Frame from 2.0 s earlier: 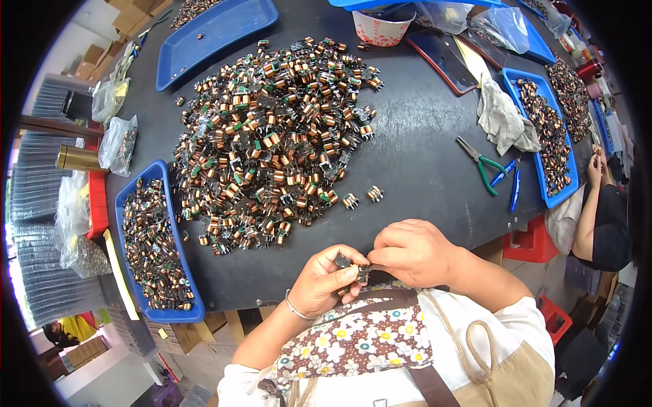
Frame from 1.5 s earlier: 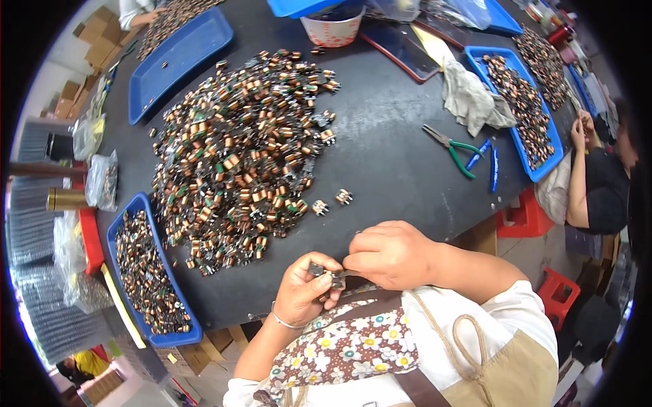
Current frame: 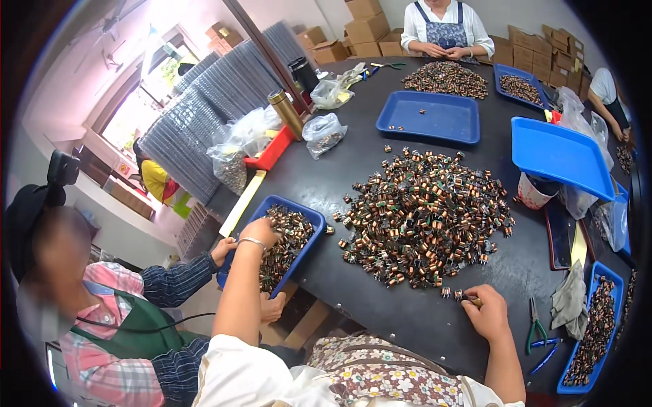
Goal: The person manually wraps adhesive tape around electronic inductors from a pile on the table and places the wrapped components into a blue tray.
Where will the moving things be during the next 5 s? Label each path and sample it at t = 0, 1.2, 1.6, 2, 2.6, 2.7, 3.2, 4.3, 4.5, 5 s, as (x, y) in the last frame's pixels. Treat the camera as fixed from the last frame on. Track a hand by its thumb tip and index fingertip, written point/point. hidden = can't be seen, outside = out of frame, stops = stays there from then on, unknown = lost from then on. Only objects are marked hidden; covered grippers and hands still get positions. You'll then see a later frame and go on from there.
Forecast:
small metal blade with yellow grip: (474, 301) (468, 312) (483, 294) (490, 289) hidden hidden hidden (434, 328) (444, 318) (468, 295)
left hand: (278, 233)/(274, 221) (450, 307)/(456, 298) (421, 285)/(430, 274) (333, 205)/(323, 192) (371, 202)/(366, 192) (371, 201)/(366, 192) (380, 206)/(373, 193) (356, 243)/(354, 222) (373, 241)/(370, 212) (494, 211)/(510, 180)
right hand: (467, 305)/(471, 294) (460, 310)/(464, 299) (473, 295)/(477, 285) (481, 287)/(485, 281) (398, 301)/(394, 296) (360, 302)/(356, 297) (373, 300)/(371, 294) (426, 327)/(418, 327) (408, 361)/(400, 363) (499, 262)/(493, 262)

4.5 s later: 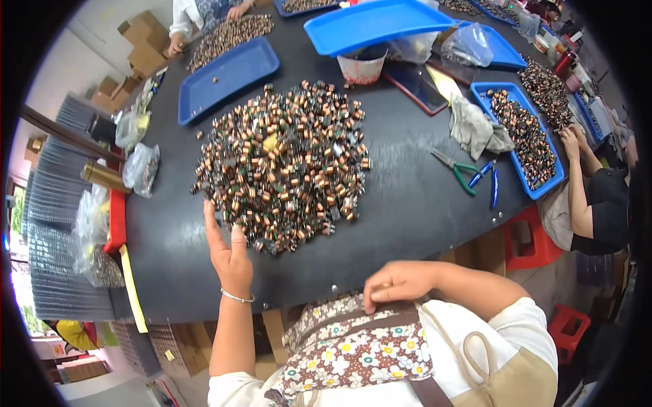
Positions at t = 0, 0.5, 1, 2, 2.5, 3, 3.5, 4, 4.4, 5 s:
bright blue plastic tray: (377, 24) (377, 24) (383, 20) (162, 251) (174, 257) (172, 256) stops
small metal blade with yellow grip: (365, 234) (368, 196) (370, 164) (376, 161) (371, 174) (388, 174) (392, 190) (387, 190) stops
left hand: (236, 226)/(213, 202) (329, 106)/(326, 68) (344, 45)/(339, 45) (194, 287)/(190, 291) (218, 287)/(204, 280) (217, 289)/(203, 278) (244, 225)/(244, 210) (273, 148)/(278, 137) (274, 148)/(274, 140) (270, 150)/(273, 146)
right hand: (371, 296)/(368, 303) (373, 146)/(367, 151) (360, 162)/(357, 164) (371, 161)/(372, 159) (373, 171)/(368, 162) (379, 177)/(378, 165) (379, 192)/(384, 184) (374, 191)/(381, 186) stops

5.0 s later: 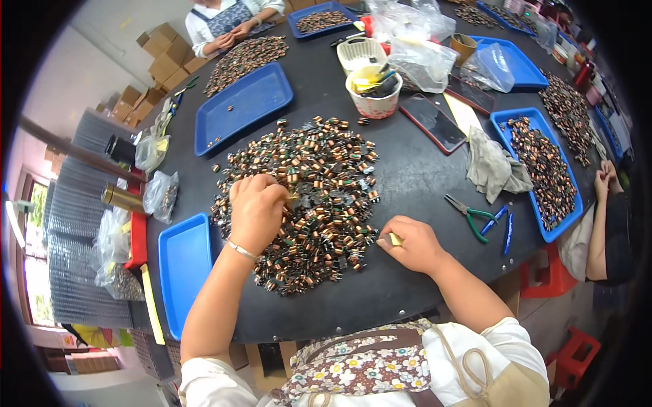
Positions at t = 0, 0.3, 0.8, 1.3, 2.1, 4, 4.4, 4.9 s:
small metal blade with yellow grip: (393, 239) (404, 224) (415, 217) (410, 224) (451, 171) (431, 218) (373, 303) (392, 241)
yellow paper note: (291, 197) (347, 210) (386, 226) (396, 247) (437, 173) (444, 156) stops
left hand: (280, 198)/(283, 195) (321, 223)/(328, 218) (367, 240)/(376, 232) (384, 242)/(382, 238) (379, 287)/(385, 283) (368, 297)/(375, 295) (358, 305)/(362, 295) (355, 309)/(356, 296)
right hand: (384, 242)/(388, 236) (385, 228)/(383, 225) (396, 220)/(394, 218) (390, 232)/(386, 226) (451, 175)/(448, 167) (421, 217)/(422, 203) (371, 303)/(359, 293) (390, 242)/(381, 229)

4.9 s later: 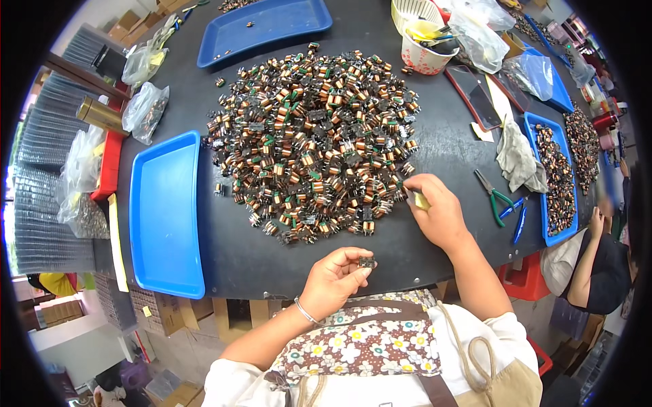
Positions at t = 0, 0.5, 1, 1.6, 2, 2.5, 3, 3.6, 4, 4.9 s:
small metal blade with yellow grip: (419, 200) (420, 248) (409, 221) (419, 243) (411, 247) (412, 224) (413, 216) (404, 232) (410, 242) (399, 258)
handful of copper-wound inductors: (367, 263) (371, 259) (371, 262) (366, 263) (368, 261) (365, 261) (366, 262) (364, 263) (367, 285) (375, 273)
left hand: (367, 270)/(369, 255) (373, 265)/(373, 254) (376, 268)/(374, 258) (371, 268)/(368, 255) (374, 267)/(375, 255) (371, 265)/(370, 254) (377, 270)/(372, 258) (375, 267)/(369, 259) (374, 285)/(378, 281) (370, 267)/(380, 263)
right hand: (415, 201)/(411, 185) (408, 254)/(398, 240) (398, 230)/(397, 211) (402, 247)/(393, 233) (391, 250)/(382, 234) (399, 227)/(399, 213) (394, 220)/(398, 212) (395, 236)/(396, 222) (392, 254)/(388, 239) (397, 265)/(392, 253)

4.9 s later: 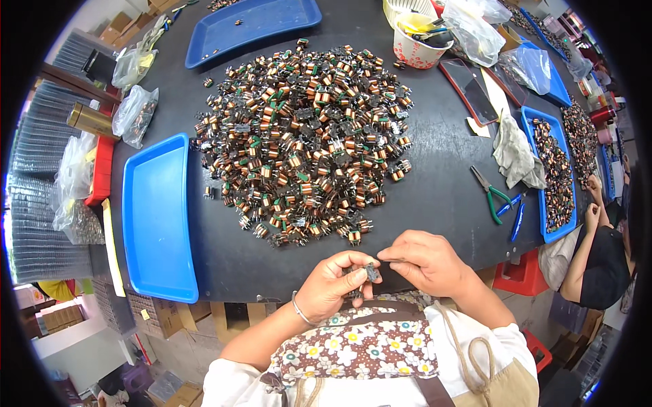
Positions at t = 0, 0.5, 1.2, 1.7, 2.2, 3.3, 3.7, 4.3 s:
small metal blade with yellow grip: (392, 259) (383, 268) (381, 231) (388, 248) (386, 237) (377, 265) stops
handful of copper-wound inductors: (368, 275) (367, 279) (343, 297) (352, 270) (350, 271) (353, 269) stops
left hand: (363, 269)/(373, 264) (365, 275)/(376, 266) (347, 270)/(363, 282) (362, 275)/(361, 265) stops
right hand: (391, 266)/(386, 254) (388, 272)/(385, 266) (375, 232)/(376, 218) (365, 262)/(376, 253) (372, 240)/(382, 228) (386, 275)/(388, 268) (385, 274)/(387, 268) (390, 279)/(391, 272)

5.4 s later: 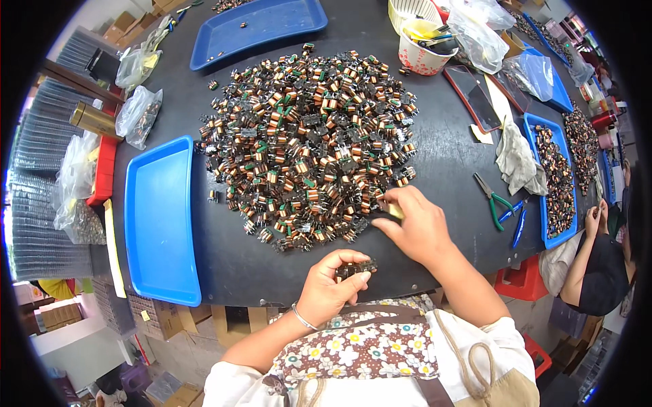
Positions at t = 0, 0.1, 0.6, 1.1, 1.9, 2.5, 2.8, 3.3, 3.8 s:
small metal blade with yellow grip: (392, 211) (384, 211) (400, 258) (391, 278) (397, 240) (426, 161) (421, 188) (410, 254) (410, 259)
handful of copper-wound inductors: (357, 269) (357, 269) (362, 272) (365, 283) (350, 301) (357, 268) (358, 268) (198, 246) (151, 207)
single copper-wound inductor: hidden hidden hidden hidden hidden hidden hidden (399, 249) (390, 259)
left hand: (365, 273)/(364, 259) (366, 275)/(365, 260) (367, 276)/(369, 262) (369, 288)/(375, 277) (355, 276)/(365, 278) (367, 272)/(369, 263) (367, 273)/(369, 263) (189, 227)/(188, 218) (290, 253)/(299, 240)
right hand: (382, 220)/(390, 200) (378, 218)/(388, 196) (398, 254)/(395, 248) (398, 280)/(393, 276) (387, 245)/(380, 229) (427, 167)/(416, 145) (417, 193)/(412, 178) (403, 258)/(402, 239) (391, 268)/(391, 252)

